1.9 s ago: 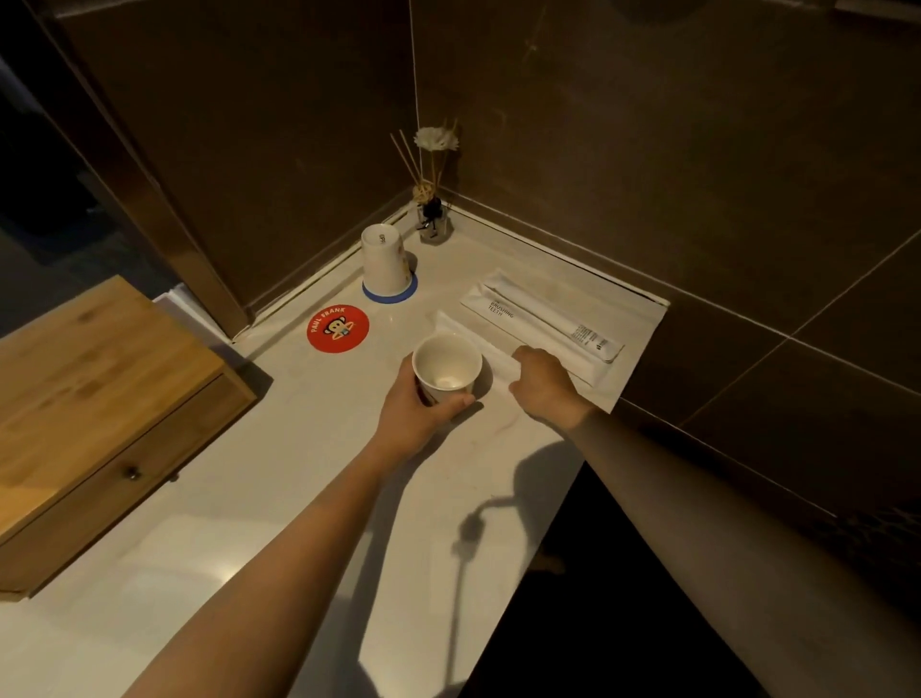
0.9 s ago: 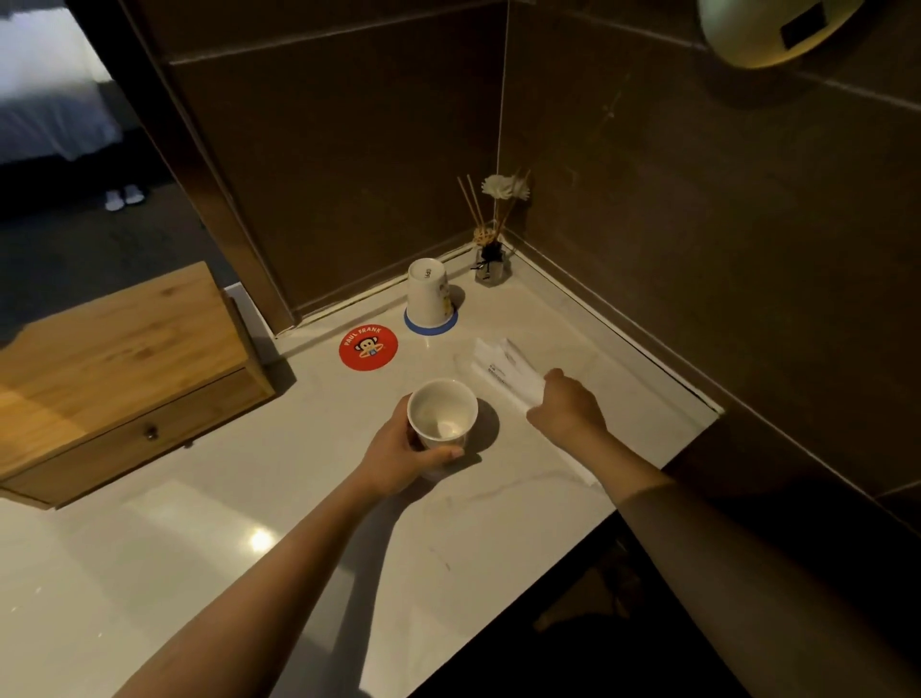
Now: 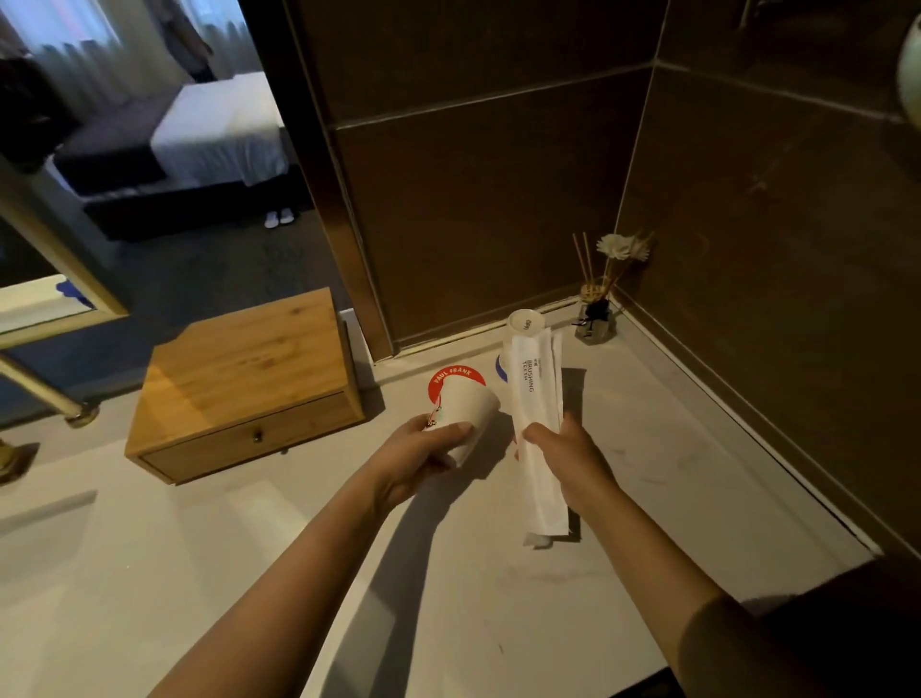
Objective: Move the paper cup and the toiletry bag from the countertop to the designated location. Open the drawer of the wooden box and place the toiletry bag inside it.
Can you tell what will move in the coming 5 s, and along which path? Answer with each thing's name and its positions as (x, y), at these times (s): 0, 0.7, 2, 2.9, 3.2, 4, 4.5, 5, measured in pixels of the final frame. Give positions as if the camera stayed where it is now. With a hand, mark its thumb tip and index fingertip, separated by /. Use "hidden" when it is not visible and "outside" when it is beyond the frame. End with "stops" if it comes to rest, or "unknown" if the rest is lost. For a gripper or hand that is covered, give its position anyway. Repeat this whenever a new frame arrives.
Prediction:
white paper cup: (463, 413) (449, 372) stops
white toiletry packet: (538, 435) (548, 435) (548, 432) (417, 454) (328, 469) (159, 411) (169, 410) (174, 411)
white toiletry packet: (553, 432) (562, 431) (562, 426) (425, 441) (327, 465) (147, 417) (157, 419) (162, 419)
white toiletry packet: hidden hidden hidden hidden (313, 494) (132, 435) (144, 436) (146, 436)
wooden drawer: (253, 438) (253, 438) (253, 438) (253, 438) (253, 438) (278, 432) (272, 457) (274, 456)
left hand: (472, 430)/(459, 422) (460, 370)/(428, 335) (470, 376)/(445, 338) (405, 418)/(400, 404) (324, 435)/(311, 423) (143, 379)/(146, 381) (155, 380)/(152, 384) (157, 386)/(153, 382)
right hand: (516, 432)/(535, 422) (526, 430)/(536, 419) (522, 424)/(539, 415) (396, 455)/(413, 434) (324, 462)/(338, 448) (255, 442)/(239, 455) (257, 469)/(239, 482) (257, 455)/(267, 456)

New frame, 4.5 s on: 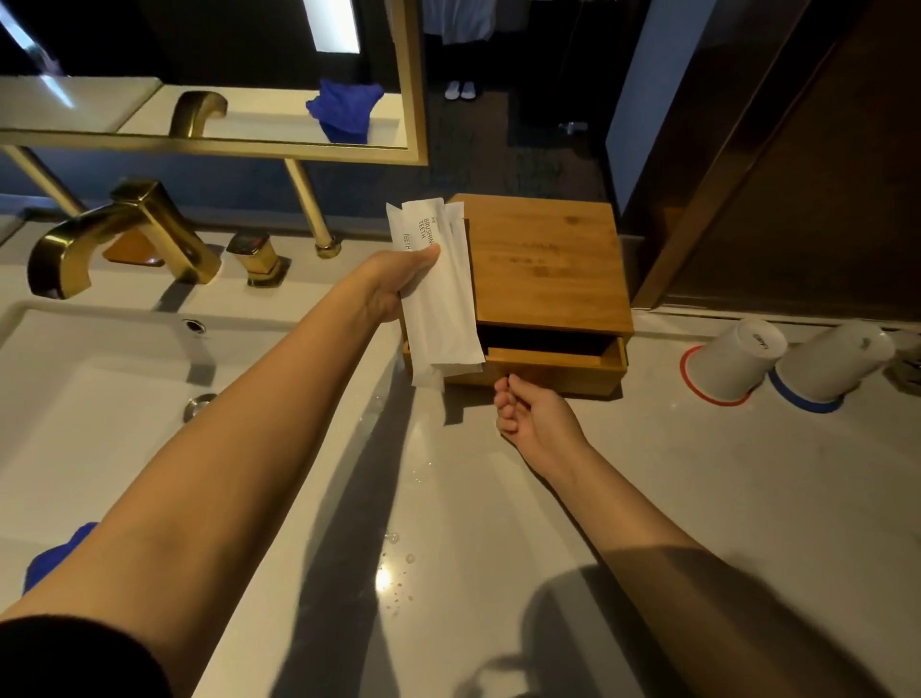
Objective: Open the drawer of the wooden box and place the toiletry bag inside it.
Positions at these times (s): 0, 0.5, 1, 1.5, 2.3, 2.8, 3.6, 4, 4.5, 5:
white toiletry packet: (443, 285) (446, 287) (449, 289) (450, 298) (511, 332) (516, 370) (513, 366) (521, 371) (513, 373) (513, 373)
white toiletry packet: (436, 291) (439, 292) (441, 294) (440, 305) (403, 382) (393, 401) (427, 399) (444, 403) (472, 394) (534, 356)
white toiletry packet: (422, 304) (422, 303) (426, 302) (421, 313) (376, 420) (367, 436) (398, 434) (418, 439) (445, 431) (417, 452)
wooden drawer: (514, 370) (514, 369) (513, 425) (512, 436) (516, 444) stops
left hand: (446, 250)/(434, 250) (446, 256)/(434, 249) (447, 257)/(434, 251) (453, 263)/(443, 256) (388, 344)/(390, 329) (370, 360)/(363, 346) (403, 357)/(403, 343) (423, 361)/(422, 347) (454, 357)/(442, 343) (404, 385)/(415, 374)
right hand: (506, 378)/(493, 386) (522, 368)/(525, 372) (518, 454)/(519, 455) (512, 482)/(509, 467) (535, 334)/(522, 328) (529, 360)/(514, 346) (528, 367)/(510, 331) (500, 400)/(493, 366) (476, 379)/(473, 369) (546, 344)/(537, 338)

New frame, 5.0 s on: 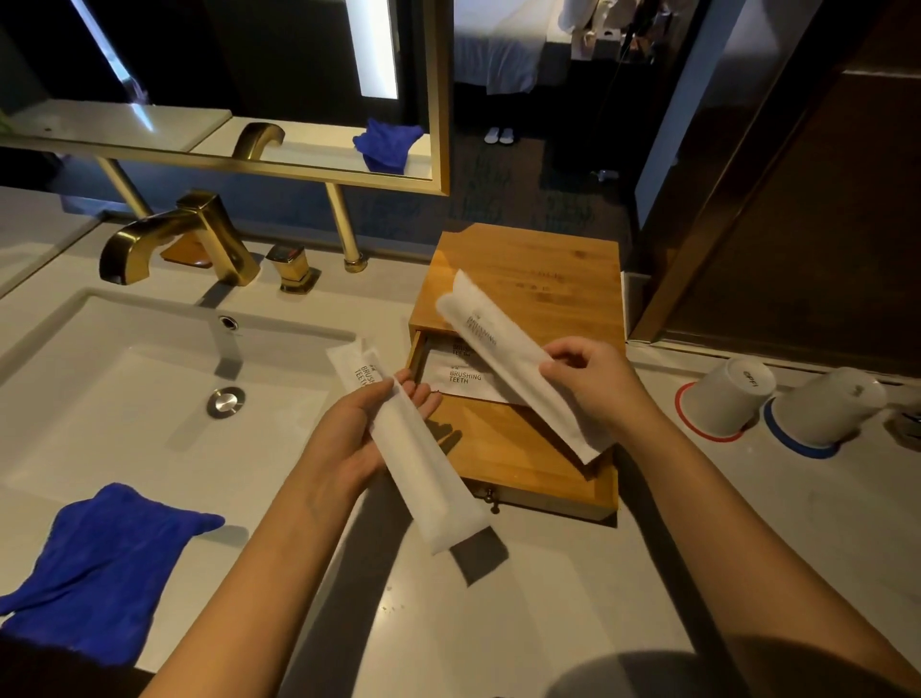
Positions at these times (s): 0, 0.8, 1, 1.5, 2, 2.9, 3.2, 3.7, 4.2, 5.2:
white toiletry packet: (524, 367) (507, 417) (506, 416) (497, 419) stops
white toiletry packet: (409, 446) (405, 421) (415, 422) (446, 413) (488, 381) (499, 450) (497, 453) (498, 451) (487, 457) (485, 452)
left hand: (404, 384)/(415, 375) (396, 372)/(395, 371) (397, 365)/(400, 366) (430, 363)/(437, 353) (427, 379)/(425, 349) (403, 398)/(427, 381) (404, 398)/(429, 386) (404, 398)/(427, 388) (405, 401)/(411, 406) (438, 348)/(432, 304)
right hand: (537, 359)/(528, 352) (519, 397)/(513, 394) (517, 398)/(517, 392) (454, 400)/(452, 395) (506, 372)/(494, 360) (511, 436)/(501, 434) (512, 439)/(510, 439) (515, 430)/(514, 449) (483, 464)/(482, 468) (490, 489)/(474, 515)

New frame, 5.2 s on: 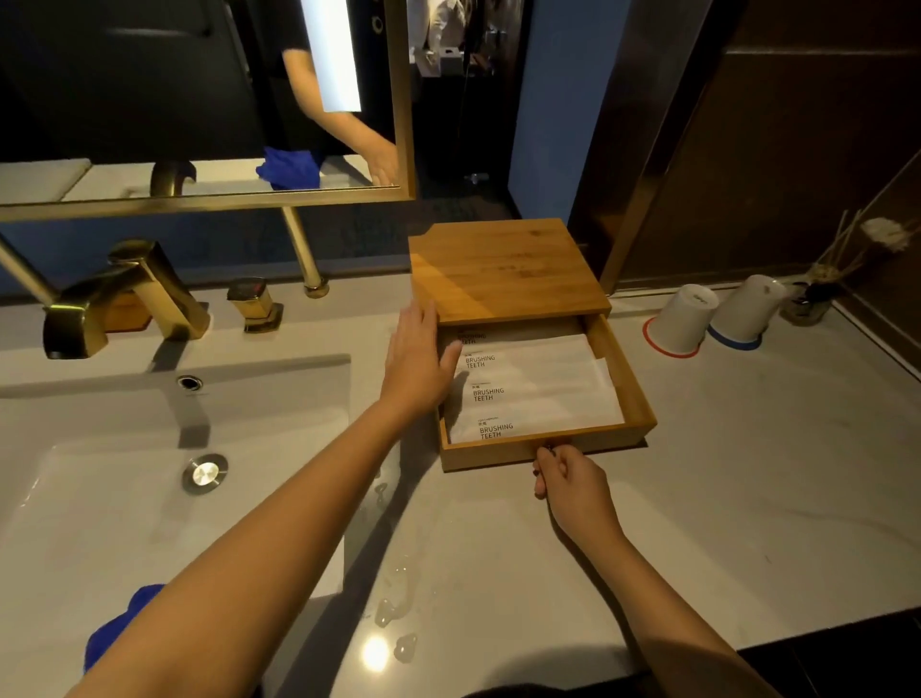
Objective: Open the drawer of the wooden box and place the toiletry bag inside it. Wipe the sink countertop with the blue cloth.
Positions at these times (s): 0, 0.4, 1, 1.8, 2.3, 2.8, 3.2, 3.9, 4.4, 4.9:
wooden drawer: (541, 419) (541, 419) (527, 367) (517, 336) stops
blue cloth: (122, 622) (122, 622) (122, 622) (122, 622) (122, 622) (122, 622) (207, 670) (229, 664) (439, 522) (519, 430)
left hand: (460, 337)/(439, 299) (477, 305)/(465, 276) (477, 306)/(467, 275) (476, 307)/(466, 277) (467, 328)/(462, 293) (359, 429)/(348, 406) (177, 638)/(156, 586) (220, 672)/(206, 625) (411, 522)/(393, 502) (371, 620)/(318, 612)
right hand: (544, 449)/(538, 476) (547, 445)/(539, 473) (529, 372)/(518, 395) (511, 330)/(504, 353) (513, 337)/(507, 351) (419, 409)/(425, 421) (240, 601)/(232, 559) (230, 635)/(203, 635) (422, 508)/(388, 504) (522, 455)/(515, 429)

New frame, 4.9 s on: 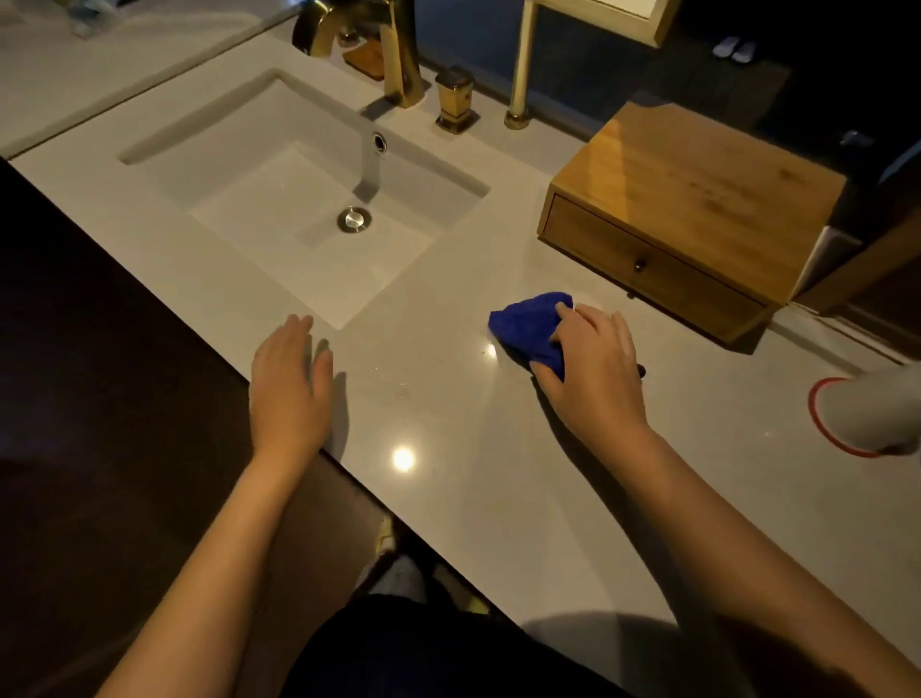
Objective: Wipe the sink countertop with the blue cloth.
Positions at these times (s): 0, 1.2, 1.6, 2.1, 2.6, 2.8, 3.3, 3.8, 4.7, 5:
blue cloth: (547, 334) (487, 228) (498, 201) (458, 247) (409, 301) (405, 320) (435, 292) (500, 307) (421, 384) (397, 366)
left hand: (326, 348)/(307, 317) (300, 332)/(278, 308) (302, 329)/(279, 306) (302, 329)/(279, 306) (303, 329)/(278, 304) (301, 330)/(278, 303) (302, 328)/(279, 304) (302, 329)/(279, 305) (254, 289)/(252, 251) (254, 285)/(244, 248)
right hand: (534, 357)/(550, 335) (469, 247)/(483, 210) (479, 202)/(496, 175) (447, 265)/(446, 233) (400, 326)/(384, 292) (398, 349)/(377, 318) (458, 313)/(447, 283) (486, 316)/(481, 279) (414, 371)/(451, 347) (395, 351)/(434, 330)

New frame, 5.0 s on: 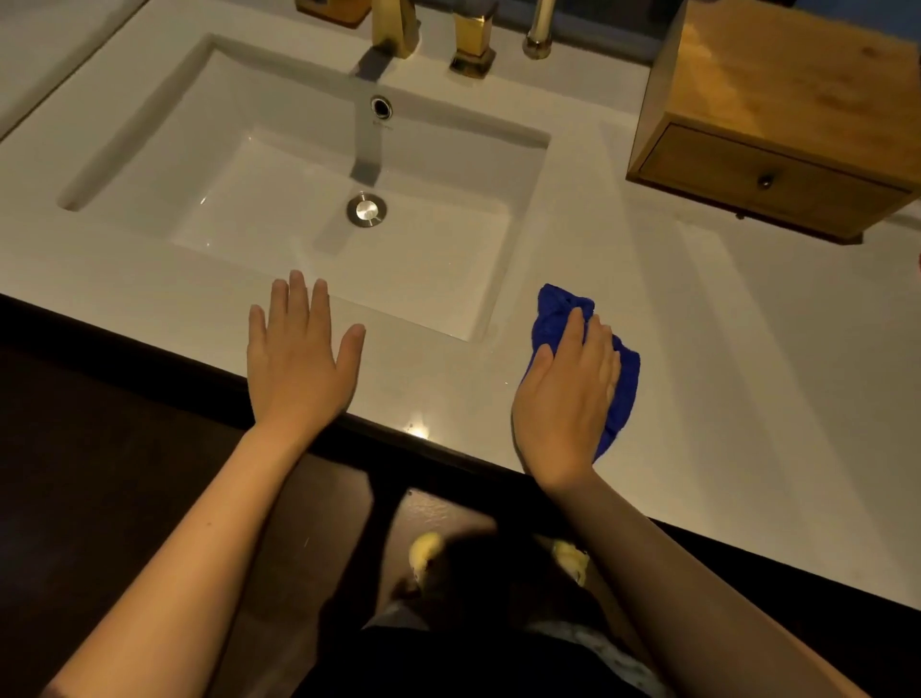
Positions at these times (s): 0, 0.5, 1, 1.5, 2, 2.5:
blue cloth: (581, 364) (520, 321) (475, 363) (436, 414) (541, 323) (550, 399)
right hand: (552, 348)/(585, 312) (492, 312)/(493, 273) (435, 362)/(435, 313) (394, 418)/(390, 364) (526, 313)/(548, 247) (508, 381)/(533, 342)

